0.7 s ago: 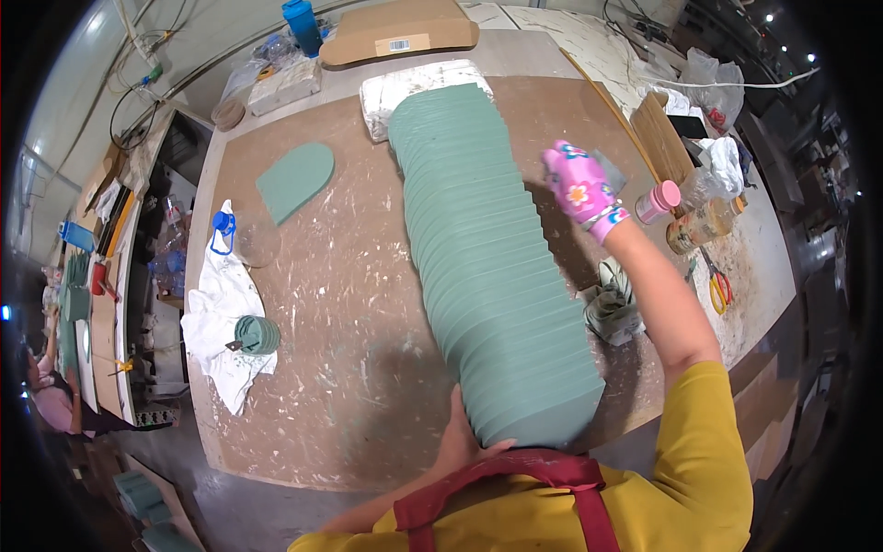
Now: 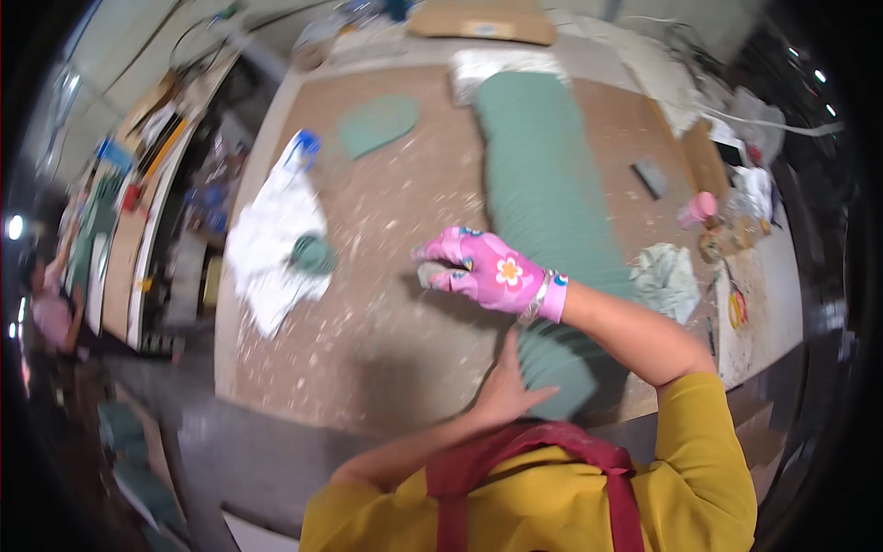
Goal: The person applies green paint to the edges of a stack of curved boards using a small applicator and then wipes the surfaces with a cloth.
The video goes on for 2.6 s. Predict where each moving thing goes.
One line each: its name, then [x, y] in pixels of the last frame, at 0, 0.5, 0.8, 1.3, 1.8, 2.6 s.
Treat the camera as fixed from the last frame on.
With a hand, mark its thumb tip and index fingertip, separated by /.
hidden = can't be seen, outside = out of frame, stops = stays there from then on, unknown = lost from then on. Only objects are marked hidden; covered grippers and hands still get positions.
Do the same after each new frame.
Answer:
small grey-green sponge block: [432, 276] [341, 292] [303, 299] stops
crumpled pale green-stained rag: [665, 280] [665, 280] [665, 280] [665, 280] [665, 280] [647, 264]
left hand: [552, 385]/[503, 325] [530, 389]/[518, 339] [524, 372]/[502, 323] [581, 357]/[529, 305] [555, 386]/[494, 343] [549, 376]/[497, 326]
right hand: [439, 284]/[422, 259] [330, 277]/[309, 266] [358, 301]/[319, 275] [671, 282]/[681, 255] [643, 360]/[644, 332] [658, 261]/[663, 252]

